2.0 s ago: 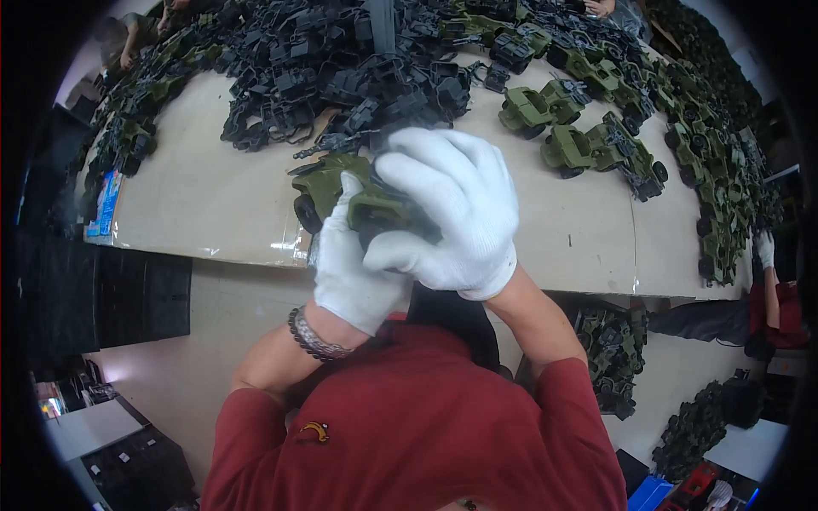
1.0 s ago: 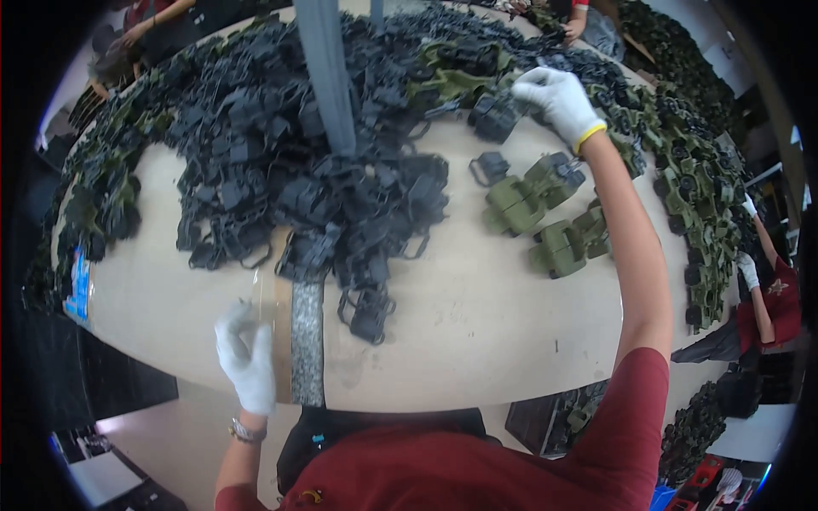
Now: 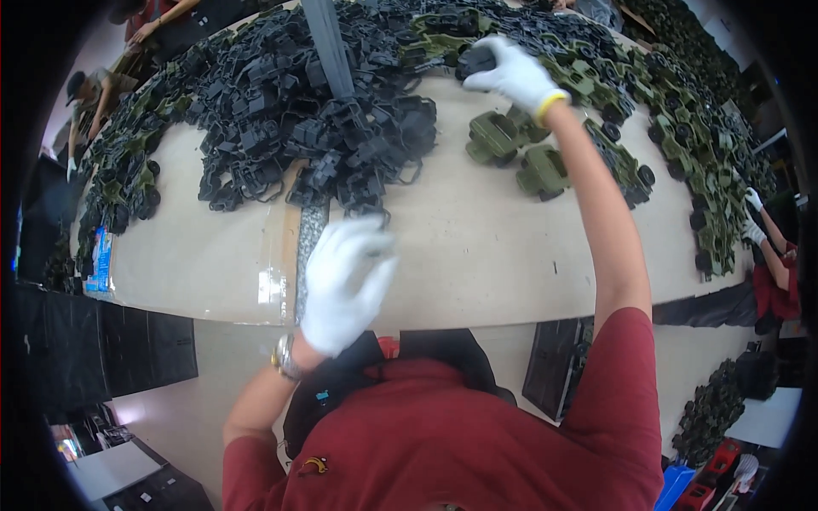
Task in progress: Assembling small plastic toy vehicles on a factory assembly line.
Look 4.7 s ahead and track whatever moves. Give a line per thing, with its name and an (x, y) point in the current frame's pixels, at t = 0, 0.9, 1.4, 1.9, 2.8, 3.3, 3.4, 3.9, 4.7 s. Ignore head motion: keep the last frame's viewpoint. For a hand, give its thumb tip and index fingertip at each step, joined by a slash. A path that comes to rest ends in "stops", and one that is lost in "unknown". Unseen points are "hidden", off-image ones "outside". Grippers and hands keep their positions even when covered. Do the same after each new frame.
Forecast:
green toy jeep: (509, 133) (473, 178) (497, 167) (489, 227) (290, 285) (302, 265) (310, 256) (334, 263) hidden
black plastic seat and roll-bar part: (477, 61) (558, 248) (540, 204) (527, 216) (392, 299) (384, 291) (389, 284) (390, 263) hidden
left hand: (389, 257)/(388, 232) (502, 173)/(463, 166) (521, 168)/(505, 150) (486, 179)/(497, 179) (318, 273)/(303, 237) (338, 264)/(315, 230) (339, 259)/(322, 227) (320, 224)/(355, 212) (108, 154)/(136, 143)
right hand: (473, 82)/(481, 54) (543, 267)/(556, 227) (540, 198)/(529, 166) (534, 222)/(516, 176) (374, 329)/(378, 259) (380, 336)/(381, 250) (385, 331)/(382, 244) (349, 345)/(387, 238) (530, 183)/(551, 154)

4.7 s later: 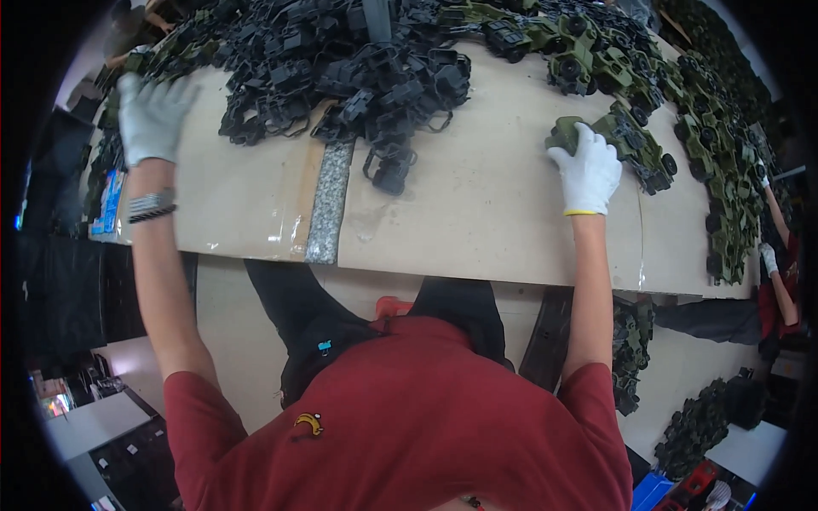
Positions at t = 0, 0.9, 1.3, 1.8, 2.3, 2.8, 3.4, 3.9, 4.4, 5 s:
green toy jeep: (591, 137) (339, 213) (343, 174) (343, 190) (368, 175) (348, 193) (359, 178) hidden hidden hidden
green toy jeep: (649, 164) (649, 164) (649, 164) (649, 164) (649, 164) (649, 164) (649, 164) (634, 131) (419, 242) (353, 196)
black plastic seat and roll-bar part: hidden (437, 89) (471, 181) (444, 213) (435, 234) (410, 194) (388, 178) hidden hidden hidden
left hand: (129, 82)/(157, 76) (318, 183)/(363, 170) (366, 156)/(374, 145) (390, 191)/(377, 163) (403, 205)/(384, 175) (320, 166)/(357, 152) (315, 160)/(357, 159) (231, 114)/(264, 109) (399, 219)/(441, 198) (293, 193)/(385, 157)
right hand: (555, 150)/(578, 125) (458, 94)/(428, 64) (457, 204)/(449, 131) (440, 241)/(424, 163) (407, 276)/(427, 167) (441, 273)/(432, 133) (453, 194)/(494, 94) (626, 125)/(641, 98) (465, 176)/(397, 191) (551, 142)/(545, 123)

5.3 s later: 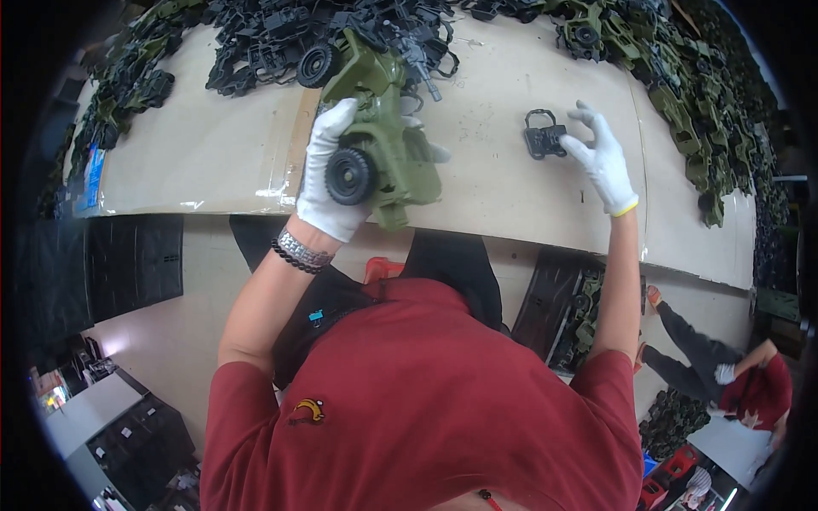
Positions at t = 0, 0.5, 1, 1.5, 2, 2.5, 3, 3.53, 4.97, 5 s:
green toy jeep: (381, 128) (377, 117) (383, 113) (376, 134) (145, 20) (104, 88) hidden hidden hidden hidden
green toy jeep: (588, 32) (588, 32) (588, 32) (588, 32) (585, 22) (597, 38) (408, 199) (355, 173) (370, 120) (376, 119)
black plastic seat and roll-bar part: (544, 135) (476, 164) (470, 177) (431, 116) hidden hidden hidden hidden hidden hidden
left hand: (341, 99)/(408, 98) (384, 124)/(421, 108) (404, 143)/(418, 117) (371, 140)/(417, 124) (101, 63)/(130, 45) (341, 17)/(356, 13) (419, 217)/(442, 172) (337, 163)/(376, 154) (386, 122)/(392, 111) (386, 122)/(392, 112)
right hand: (565, 140)/(572, 117) (451, 194)/(463, 111) (445, 224)/(454, 123) (382, 182)/(452, 77) (561, 25)/(612, 25) (632, 70)/(614, 55) (447, 70)/(433, 73) (518, 38)/(517, 26) (496, 153)/(507, 100) (480, 162)/(495, 100)

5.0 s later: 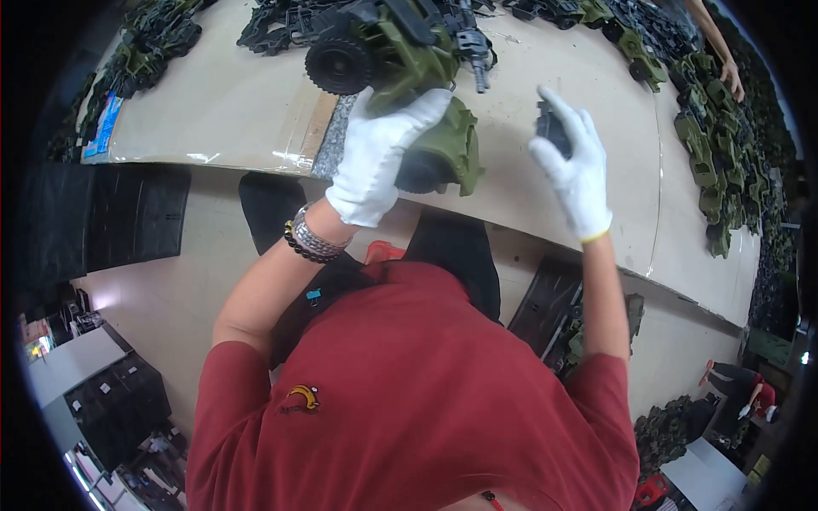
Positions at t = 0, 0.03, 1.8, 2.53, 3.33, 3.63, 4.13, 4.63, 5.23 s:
green toy jeep: (415, 89) (420, 90) (406, 87) outside hidden hidden hidden hidden hidden
green toy jeep: hidden hidden outside outside (566, 63) (580, 45) (538, 53) (359, 141) (389, 119)
black plastic seat and roll-bar part: (552, 130) (544, 133) (487, 111) hidden hidden hidden hidden hidden hidden
black plastic seat and roll-bar part: hidden hidden (547, 117) (547, 117) (547, 117) (547, 117) (547, 117) (541, 118) (537, 152)
left hand: (430, 94)/(435, 86) (431, 94)/(435, 87) (374, 65)/(439, 69) outside (426, 148)/(431, 118) (462, 184)/(471, 157) (479, 61)/(472, 19) (347, 131)/(380, 110) (409, 115)/(422, 111)
right hand: (528, 148)/(547, 98) (514, 152)/(537, 95) (393, 222)/(468, 72) outside (558, 78)/(567, 33) (565, 48)/(578, 12) (617, 1)/outside (536, 138)/(538, 89) (545, 125)/(544, 124)

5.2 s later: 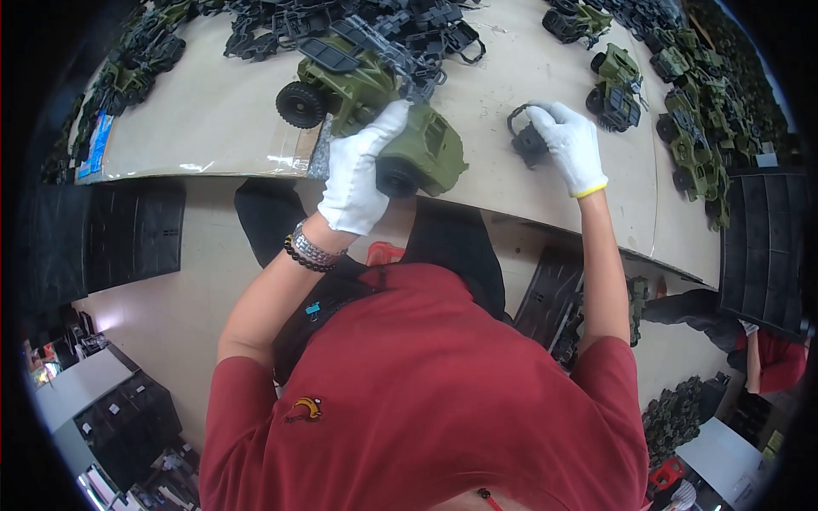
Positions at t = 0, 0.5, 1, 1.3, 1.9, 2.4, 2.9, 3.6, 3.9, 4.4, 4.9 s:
green toy jeep: (377, 112) (374, 110) (369, 117) (387, 95) (458, 78) (318, 46) hidden hidden hidden hidden hidden
green toy jeep: (615, 87) (615, 87) (615, 87) (615, 87) (615, 87) (615, 87) (626, 105) (393, 192) (364, 150) (401, 122) (408, 116)
black plastic seat and roll-bar part: (528, 137) (535, 126) (464, 160) (462, 159) (403, 106) (362, 74) hidden hidden hidden hidden hidden
black plastic seat and roll-bar part: hidden hidden hidden hidden hidden hidden hidden hidden (430, 27) (547, 99) (533, 100)
left hand: (397, 109)/(409, 104) (404, 114)/(410, 105) (418, 129)/(416, 111) (432, 129)/(427, 101) (365, 91)/(422, 94) (273, 43)/(306, 55) (367, 38)/(393, 50) (360, 166)/(467, 216) (347, 124)/(427, 123) (398, 105)/(430, 104) (399, 118)/(433, 107)
right hand: (533, 108)/(532, 108) (507, 138)/(532, 95) (440, 205)/(448, 120) (437, 210)/(454, 112) (418, 157)/(463, 80) (545, 83)/(614, 45) (631, 119)/(660, 109) (462, 54)/(460, 11) (429, 62)/(438, 27) (530, 105)/(560, 89) (513, 110)/(542, 100)

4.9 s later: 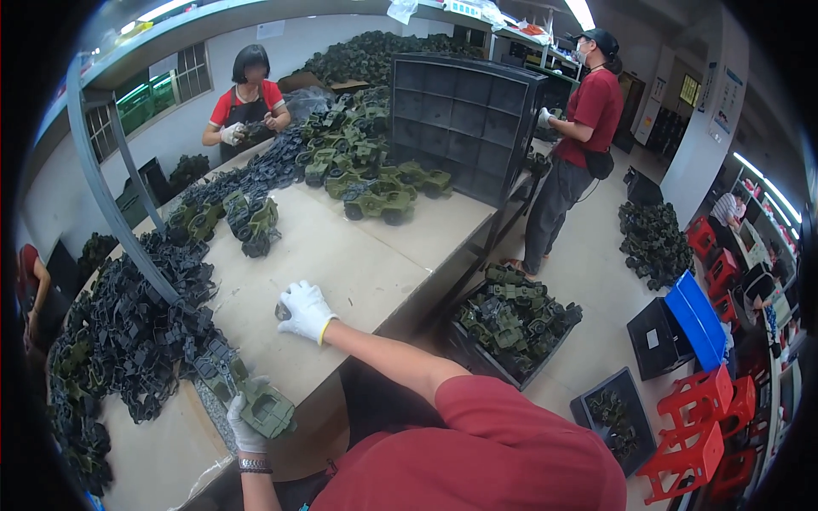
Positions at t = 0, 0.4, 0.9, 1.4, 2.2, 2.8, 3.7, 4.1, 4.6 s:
green toy jeep: (247, 390) (237, 384) (222, 368) (224, 367) (209, 377) (213, 379) (221, 389) (218, 387) (70, 404)
black plastic seat and roll-bar part: (284, 310) (282, 302) (260, 354) (267, 353) (232, 358) (245, 352) (226, 361) (213, 359) hidden
left hand: (239, 395)/(249, 373) (221, 378)/(229, 356) (221, 361)/(221, 353) (230, 357)/(224, 346) (200, 373)/(214, 353) (200, 365)/(215, 350) (206, 382)/(221, 362) (205, 385)/(219, 365) unknown
right hand: (283, 328)/(287, 304) (283, 322)/(276, 289) (263, 373)/(244, 336) (267, 368)/(252, 333) (253, 408)/(214, 340) (261, 393)/(223, 324) (234, 411)/(201, 354) (218, 392)/(203, 359) (258, 262)/(255, 230)

